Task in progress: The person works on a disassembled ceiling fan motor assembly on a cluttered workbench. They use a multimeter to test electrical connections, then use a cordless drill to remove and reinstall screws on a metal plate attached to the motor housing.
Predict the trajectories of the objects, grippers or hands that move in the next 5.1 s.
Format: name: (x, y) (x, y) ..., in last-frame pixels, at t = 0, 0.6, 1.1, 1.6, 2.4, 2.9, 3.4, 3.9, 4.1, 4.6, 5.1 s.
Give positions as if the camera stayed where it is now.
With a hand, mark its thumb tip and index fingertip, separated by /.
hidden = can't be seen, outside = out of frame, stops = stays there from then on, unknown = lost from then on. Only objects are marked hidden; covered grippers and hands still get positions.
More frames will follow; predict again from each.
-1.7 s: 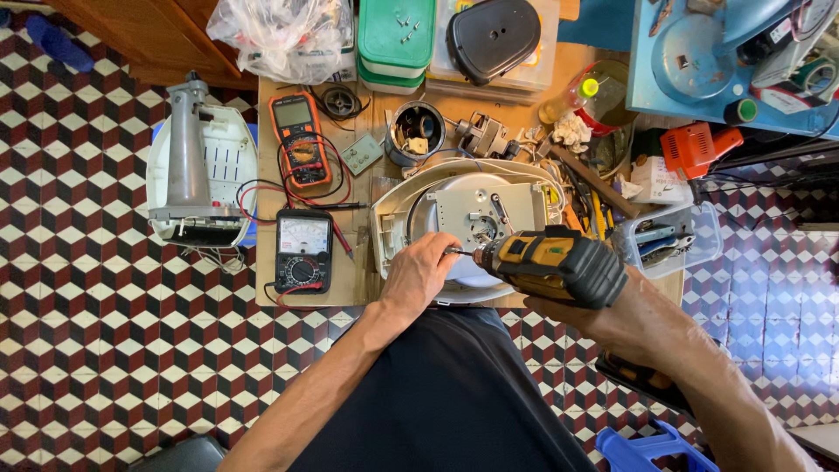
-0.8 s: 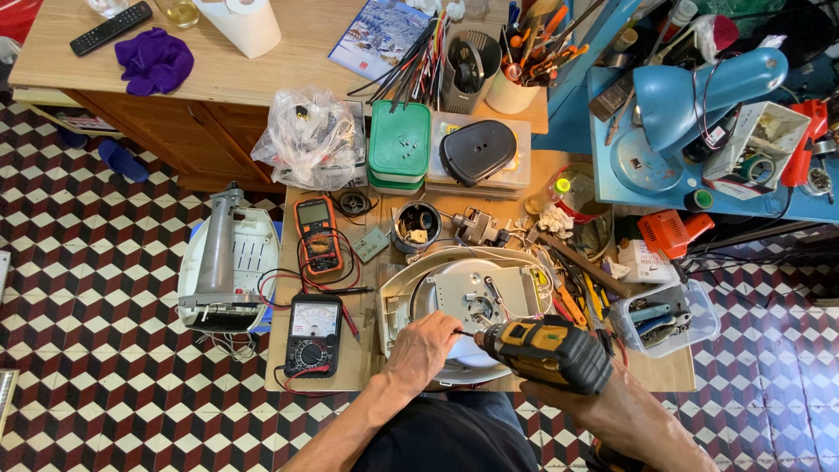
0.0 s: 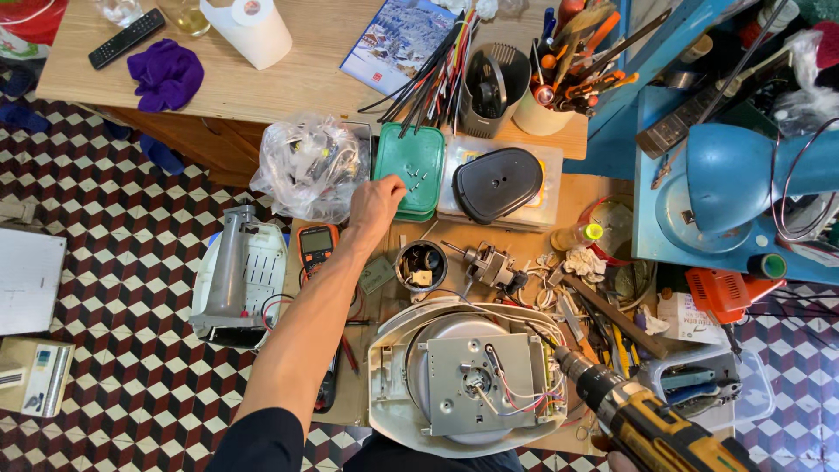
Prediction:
yellow and black cordless drill: (662, 433) (707, 467) outside outside outside outside outside outside outside outside (741, 429)
small silver screw: hidden hidden hidden hidden (514, 402) (514, 402) (514, 402) (514, 402) (517, 411) (527, 422) (423, 303)
left hand: (406, 189)/(401, 186) (375, 208)/(376, 203) (461, 445)/(463, 352) (523, 423)/(532, 388) (524, 400)/(525, 387) (522, 396)/(523, 386) (513, 398)/(517, 382) (525, 436)/(509, 423) (526, 424)/(516, 421) (534, 429)/(527, 432) (426, 320)/(420, 310)
right hand: (619, 404)/(622, 375) (652, 448)/(650, 419) outside outside outside outside/(584, 445) outside/(564, 435) outside/(600, 442) outside/(608, 454) outside/(637, 450) (689, 431)/(685, 390)

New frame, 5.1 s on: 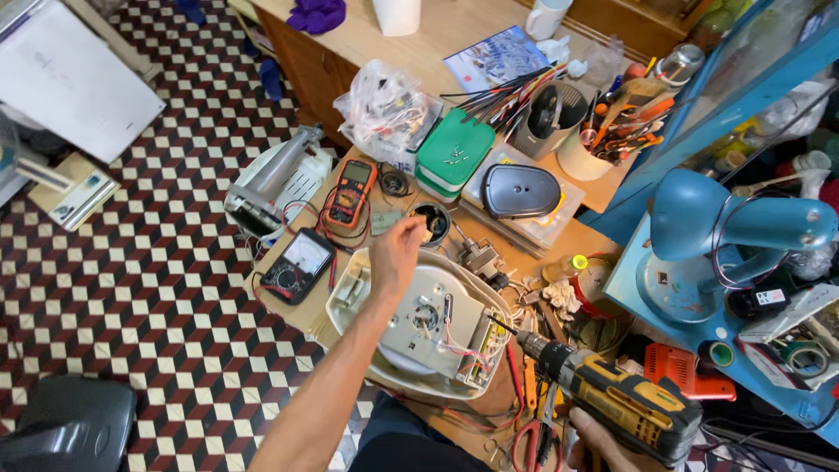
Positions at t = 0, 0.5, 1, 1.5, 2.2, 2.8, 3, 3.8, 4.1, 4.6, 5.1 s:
yellow and black cordless drill: (623, 400) (624, 378) outside (641, 442) stops
gray metal mounting plate with wires: (433, 320) (433, 320) (433, 320) (433, 320) (434, 317) (432, 323) (444, 328) (472, 340) (505, 344) (511, 346) (508, 351)
left hand: (420, 229)/(420, 222) (405, 108)/(397, 107) (406, 170)/(395, 152) (359, 285)/(345, 267) (381, 313)/(389, 307) (380, 321)/(389, 314) (395, 326)/(403, 318) (460, 380)/(455, 357) (500, 415)/(496, 369) (510, 418)/(513, 372) (509, 423)/(515, 385)
right hand: (583, 412)/(597, 378) (581, 372)/(574, 363) (650, 468)/(644, 457) (622, 434)/(614, 424) (498, 378)/(510, 362) (481, 346)/(481, 333) (485, 352)/(484, 335) (484, 368)/(486, 352) (511, 376)/(506, 361) (526, 380)/(516, 378) (516, 381)/(510, 374)

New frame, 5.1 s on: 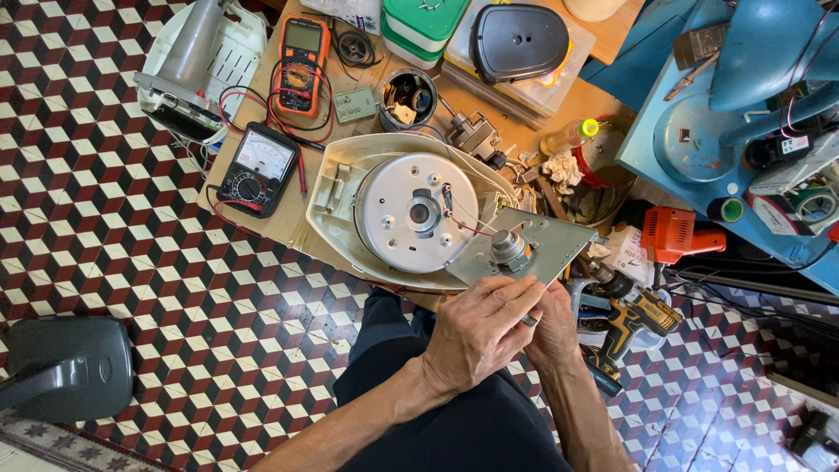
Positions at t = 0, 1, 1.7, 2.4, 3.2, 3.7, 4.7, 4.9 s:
gray metal mounting plate with wires: (519, 252) (451, 211) (431, 227) (428, 227) (425, 225) (424, 223) (430, 227) (429, 228)
left hand: (534, 323)/(539, 285) (426, 232)/(417, 217) (419, 207)/(418, 217) stops
right hand: (526, 280)/(518, 274) (459, 246)/(455, 228) (446, 241)/(450, 230) (427, 214)/(435, 205) (434, 205)/(435, 201) (438, 214)/(439, 209) (444, 270)/(451, 248) (447, 261)/(454, 244)

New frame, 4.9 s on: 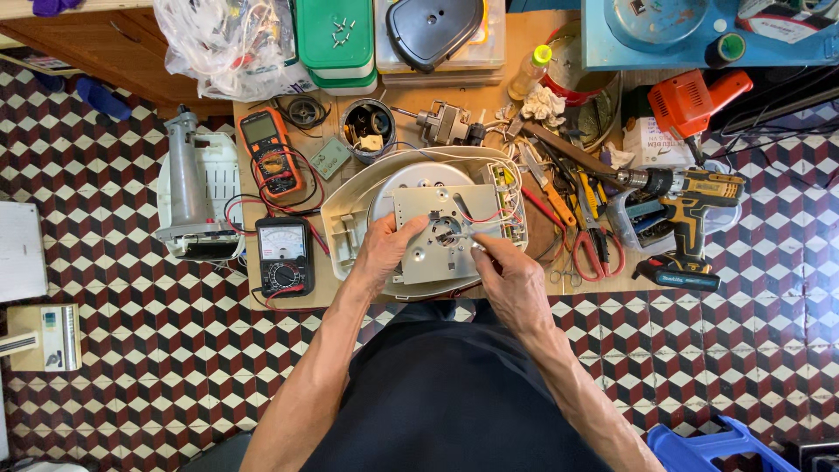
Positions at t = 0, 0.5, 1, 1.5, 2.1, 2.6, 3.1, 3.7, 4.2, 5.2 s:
orange-handled knife: (551, 191) (551, 191) (551, 191) (551, 191) (577, 223) (494, 211) (487, 209) (481, 205) (480, 206) (462, 206)
left hand: (423, 218)/(431, 219) (421, 217)/(429, 217) (419, 214)/(427, 217) (411, 221)/(411, 223) (412, 213)/(412, 220) (421, 213)/(422, 218) (419, 212)/(420, 219) (419, 212)/(419, 219) (413, 204)/(421, 219) (405, 201)/(417, 235)
right hand: (476, 251)/(474, 233) (439, 224)/(442, 206) (600, 242)/(600, 240) (557, 213)/(561, 204) (594, 235)/(581, 228) (499, 216)/(492, 213) (495, 215)/(494, 217) (480, 212)/(488, 218) (500, 213)/(480, 199) (464, 214)/(471, 206)

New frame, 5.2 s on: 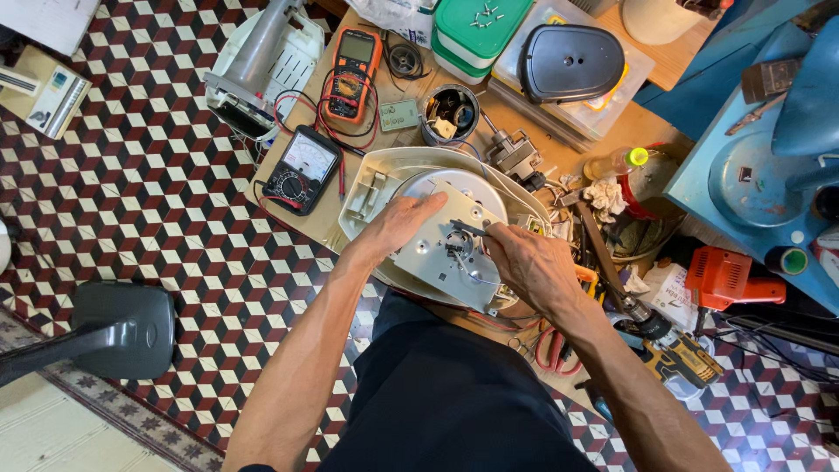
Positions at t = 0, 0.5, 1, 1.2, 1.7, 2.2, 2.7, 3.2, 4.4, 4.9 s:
orange-handled knife: (488, 236) (481, 236) (470, 238) (463, 244) (509, 236) (483, 259) (484, 263) (486, 266) (551, 264) (535, 280)
left hand: (442, 196)/(431, 232) (440, 198)/(435, 226) (442, 200)/(433, 229) (440, 199)/(431, 226) (436, 195)/(432, 224) (448, 205)/(441, 225) (449, 215)/(443, 225) (447, 213)/(443, 226) (427, 212)/(414, 184) (418, 201)/(404, 189)
right hand: (484, 244)/(494, 241) (476, 241)/(491, 244) (461, 241)/(488, 255) (464, 250)/(480, 245) (499, 242)/(503, 244) (483, 246)/(469, 276) (475, 239)/(465, 273) (473, 239)/(466, 270) (527, 251)/(532, 248) (514, 246)/(506, 248)

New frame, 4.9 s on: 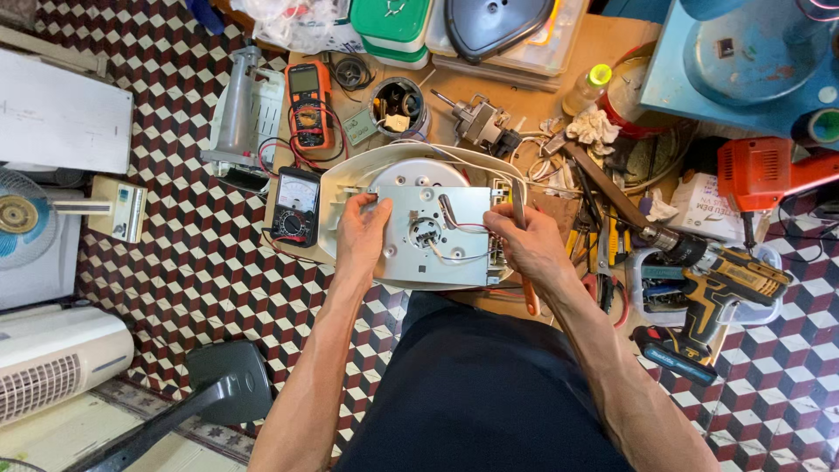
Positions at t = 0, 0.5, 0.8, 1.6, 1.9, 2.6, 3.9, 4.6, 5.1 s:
left hand: (388, 205)/(377, 197) (402, 226)/(394, 188) (411, 224)/(415, 211) (412, 218)/(411, 212) (411, 221)/(415, 214) (415, 227)/(417, 218) (411, 224)/(416, 227) (406, 229)/(413, 225) (422, 223)/(398, 214)

